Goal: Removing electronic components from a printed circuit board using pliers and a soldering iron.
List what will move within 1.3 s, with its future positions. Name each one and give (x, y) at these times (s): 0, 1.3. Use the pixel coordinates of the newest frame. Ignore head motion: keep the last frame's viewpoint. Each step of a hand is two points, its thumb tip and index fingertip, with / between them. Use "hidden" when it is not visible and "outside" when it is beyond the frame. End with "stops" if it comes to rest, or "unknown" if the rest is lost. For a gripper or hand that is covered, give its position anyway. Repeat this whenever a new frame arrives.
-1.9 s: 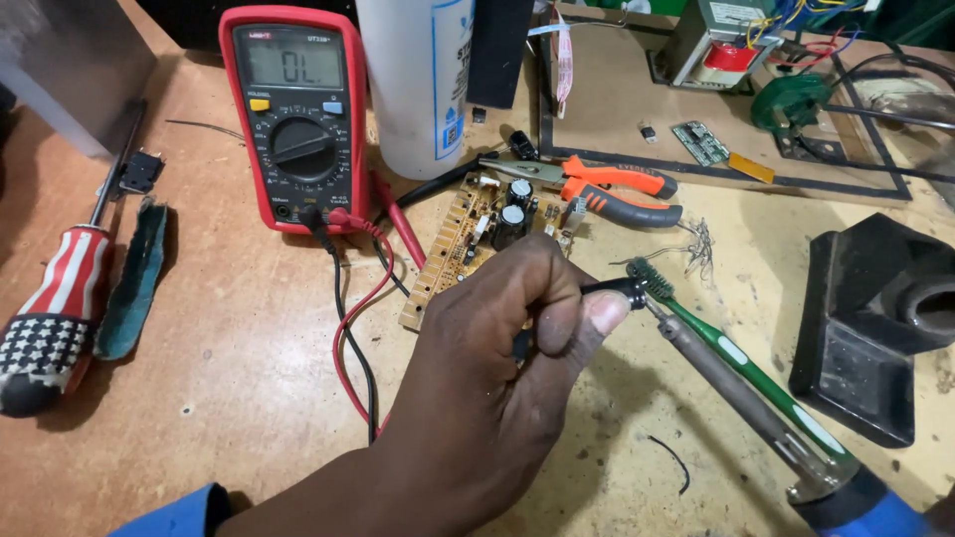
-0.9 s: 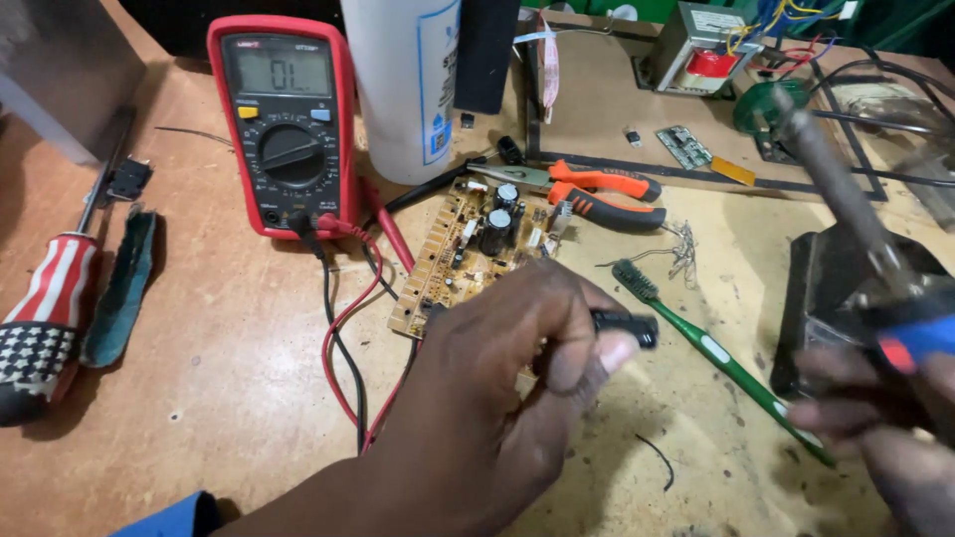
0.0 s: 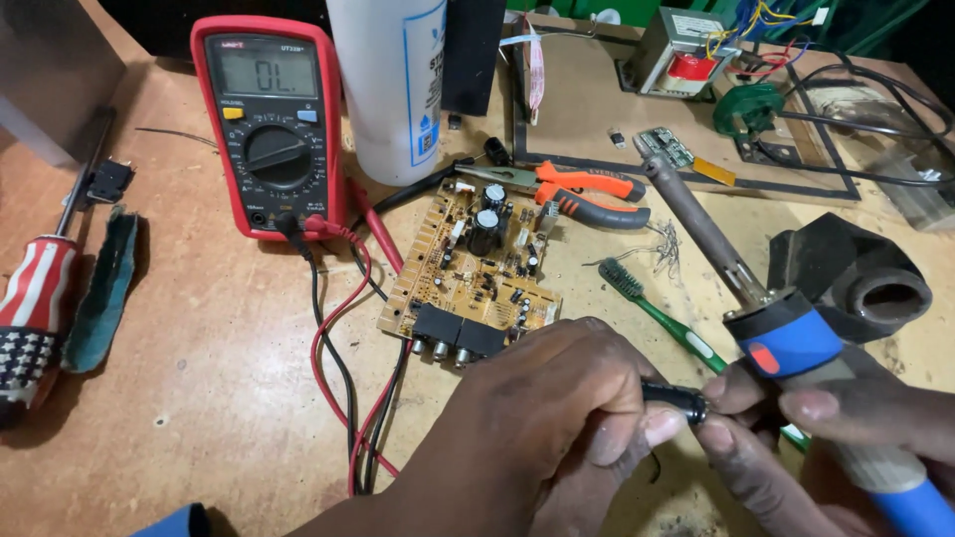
soldering iron with blue and grey handle: (783, 336) (797, 318)
small black cylindrical capacitor: (676, 400) (658, 381)
left hand: (667, 410)/(591, 451) (660, 382)/(570, 423)
right hand: (799, 454)/(771, 381) (742, 420)/(806, 371)

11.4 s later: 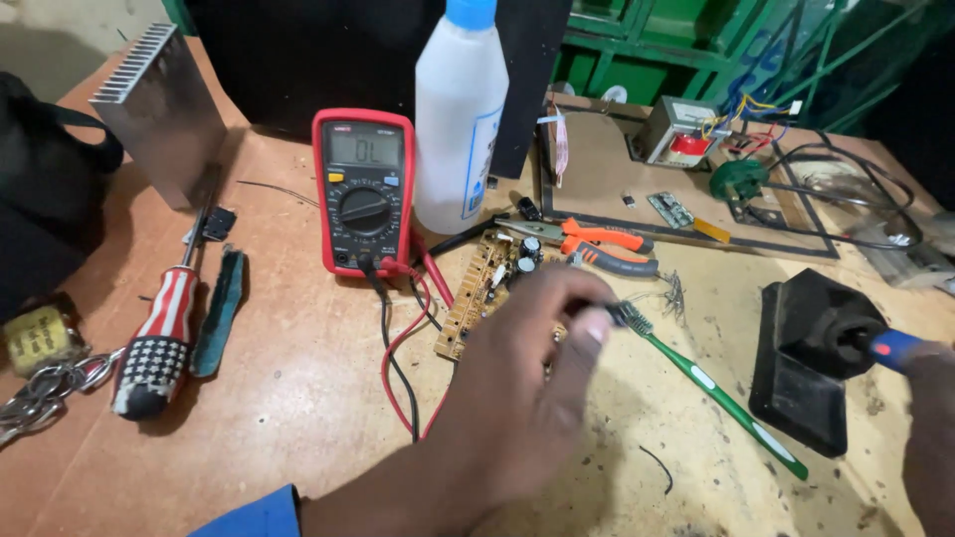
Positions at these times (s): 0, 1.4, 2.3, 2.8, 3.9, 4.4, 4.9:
small black cylindrical capacitor: (609, 315) (543, 252) (577, 271) (578, 247) (551, 221) (559, 231) (560, 226)
orange and grey needle-nose pliers: (577, 240) (577, 240) (606, 253) (633, 224) (674, 272) (675, 279) (672, 283)
green and white toothbrush: (704, 380) (679, 369) hidden hidden hidden hidden hidden
left hand: (600, 312)/(615, 303) (523, 247)/(543, 242) (553, 264)/(579, 265) (564, 252)/(560, 252) (542, 233)/(517, 240) (555, 242)/(534, 242) (558, 243)/(532, 239)

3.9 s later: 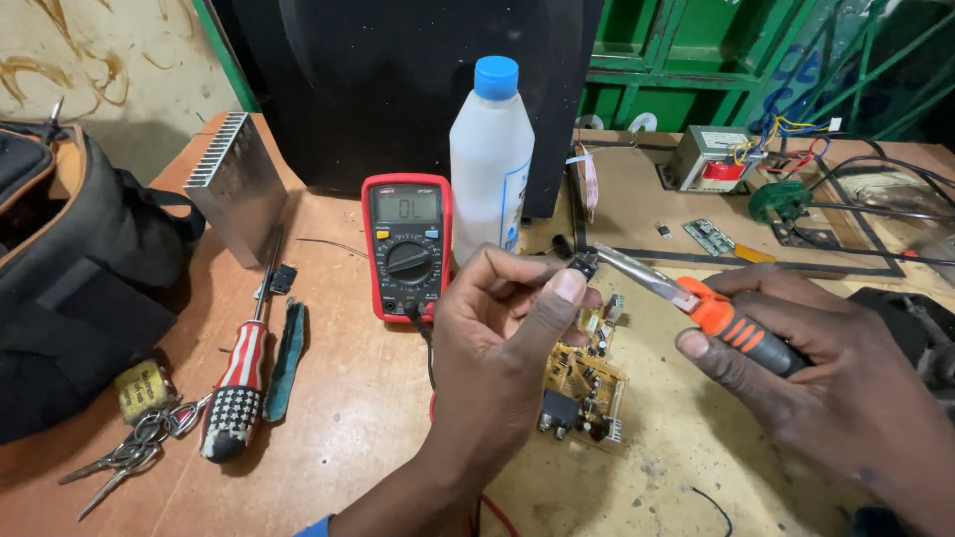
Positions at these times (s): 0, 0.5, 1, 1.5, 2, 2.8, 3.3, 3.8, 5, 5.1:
small black cylindrical capacitor: (582, 267) (591, 277) (591, 273) (591, 282) (590, 290) (586, 287) (577, 286) (576, 296) (580, 270) (579, 269)
left hand: (574, 280)/(550, 286) (587, 288)/(567, 288) (590, 290)/(565, 285) (577, 277)/(572, 283) (568, 277)/(576, 286) (567, 273)/(578, 292) (556, 275)/(562, 292) (557, 272)/(577, 288) stops
right hand: (689, 347)/(688, 326) (684, 355)/(720, 374) (682, 354)/(712, 371) (702, 341)/(695, 314) (703, 350)/(712, 341) (698, 352)/(718, 350) (696, 352)/(698, 329) (699, 358)/(721, 353) (700, 351)/(706, 325) (699, 349)/(708, 331)

